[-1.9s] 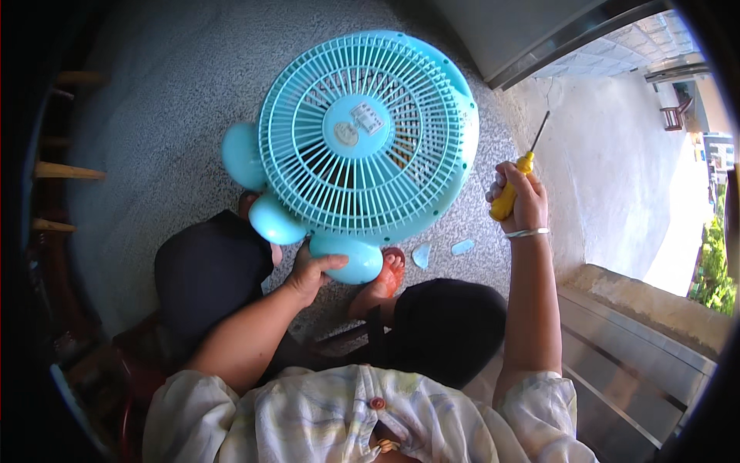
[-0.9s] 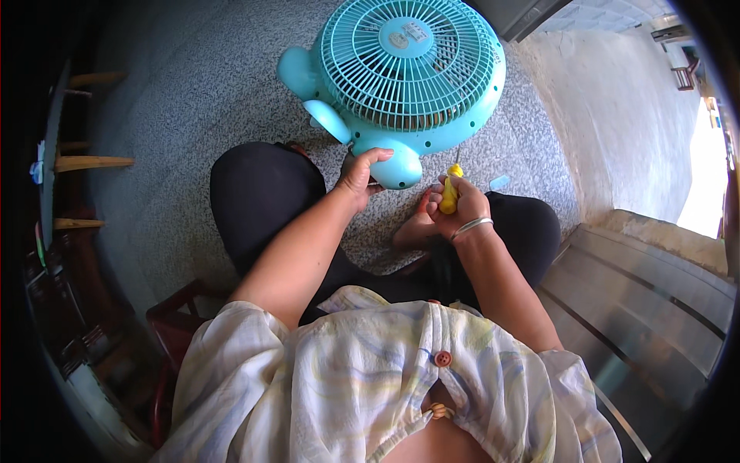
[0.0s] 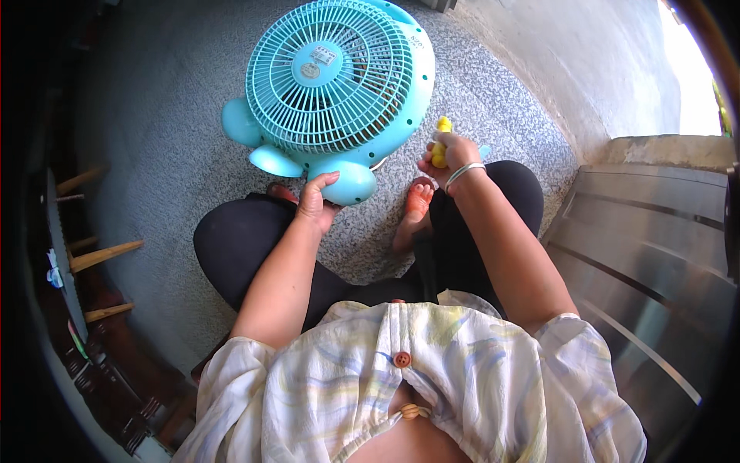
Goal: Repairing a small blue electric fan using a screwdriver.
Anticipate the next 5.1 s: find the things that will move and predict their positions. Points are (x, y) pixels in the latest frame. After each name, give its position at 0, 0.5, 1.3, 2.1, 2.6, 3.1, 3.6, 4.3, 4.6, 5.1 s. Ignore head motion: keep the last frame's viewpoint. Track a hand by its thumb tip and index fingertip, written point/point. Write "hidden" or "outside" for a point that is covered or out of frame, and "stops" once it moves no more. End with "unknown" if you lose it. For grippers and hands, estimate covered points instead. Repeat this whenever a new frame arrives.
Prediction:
yellow-handled screwdriver: (443, 134) (459, 114) (476, 38) (469, 63) (436, 77) (439, 99) (432, 159) (414, 180) (400, 176) (394, 173)
right hand: (437, 135)/(432, 140) (455, 109)/(450, 116) (471, 40)/(468, 47) (454, 69)/(459, 54) (431, 77)/(427, 64) (440, 97)/(438, 86) (431, 140)/(424, 144) (432, 194)/(424, 189) (418, 190)/(414, 173) (404, 185)/(402, 170)

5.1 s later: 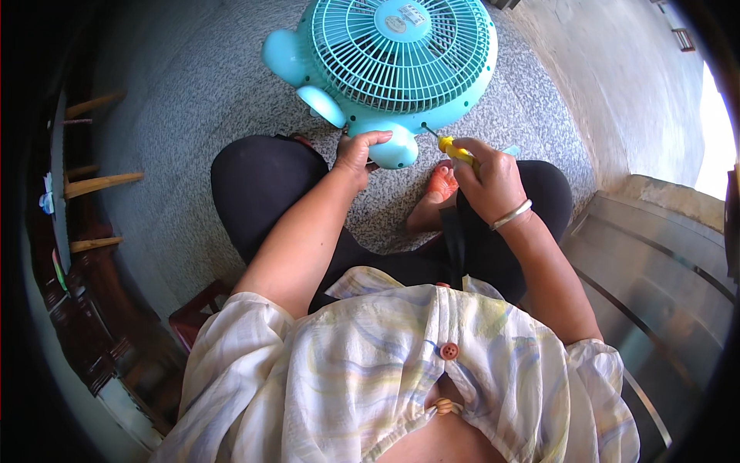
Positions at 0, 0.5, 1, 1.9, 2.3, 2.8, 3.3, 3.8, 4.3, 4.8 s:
yellow-handled screwdriver: (452, 148) (453, 141) (449, 141) (443, 125) (439, 114) (453, 114) (444, 119) (442, 118) (447, 119) (441, 117)
right hand: (460, 162)/(459, 148) (463, 153)/(461, 143) (458, 151)/(458, 142) (448, 128)/(443, 113) (437, 111)/(442, 109) (443, 123)/(445, 98) (451, 120)/(448, 95) (444, 117)/(468, 102) (451, 124)/(469, 103) (435, 123)/(460, 100)

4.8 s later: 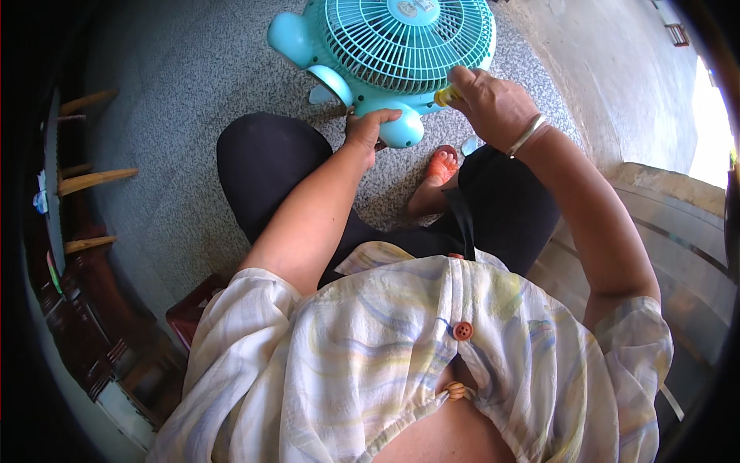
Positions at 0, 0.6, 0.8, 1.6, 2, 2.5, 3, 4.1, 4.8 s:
yellow-handled screwdriver: (447, 95) (450, 92) (446, 92) (447, 95) (453, 98) (444, 99) (447, 101) (491, 102) (516, 103)
left hand: (397, 114)/(387, 109) (393, 113)/(383, 109) (394, 113)/(386, 108) (393, 113)/(385, 110) (391, 112)/(385, 110) (393, 113)/(386, 110) (393, 114)/(385, 111) (391, 113)/(385, 111) (372, 118)/(372, 112)
right hand: (443, 100)/(465, 79) (451, 100)/(474, 84) (444, 101)/(466, 87) (447, 100)/(463, 83) (451, 103)/(467, 86) (443, 104)/(456, 81) (446, 111)/(462, 87) (494, 98)/(520, 106) (533, 104)/(540, 102)

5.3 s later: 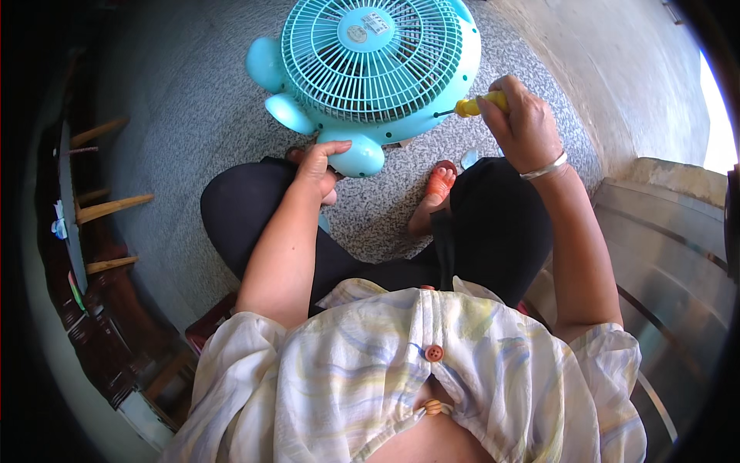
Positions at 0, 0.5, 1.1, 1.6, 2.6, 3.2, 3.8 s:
turquoise electric fan: (372, 63) (372, 63) (374, 62) (371, 61) (371, 59) (373, 43) (364, 51)
yellow-handled screwdriver: (474, 106) (463, 107) (465, 111) (460, 102) (455, 101) (444, 111) (444, 108)
left hand: (345, 143)/(345, 135) (346, 143)/(346, 133) (347, 143)/(347, 134) (348, 141)/(347, 134) (439, 165)/(422, 119) (444, 124)/(446, 85) (437, 125)/(438, 104)
right hand: (482, 104)/(497, 98) (464, 107)/(485, 102) (463, 116)/(484, 99) (454, 106)/(486, 96) (452, 94)/(478, 91) (450, 123)/(455, 106) (448, 117)/(464, 108)

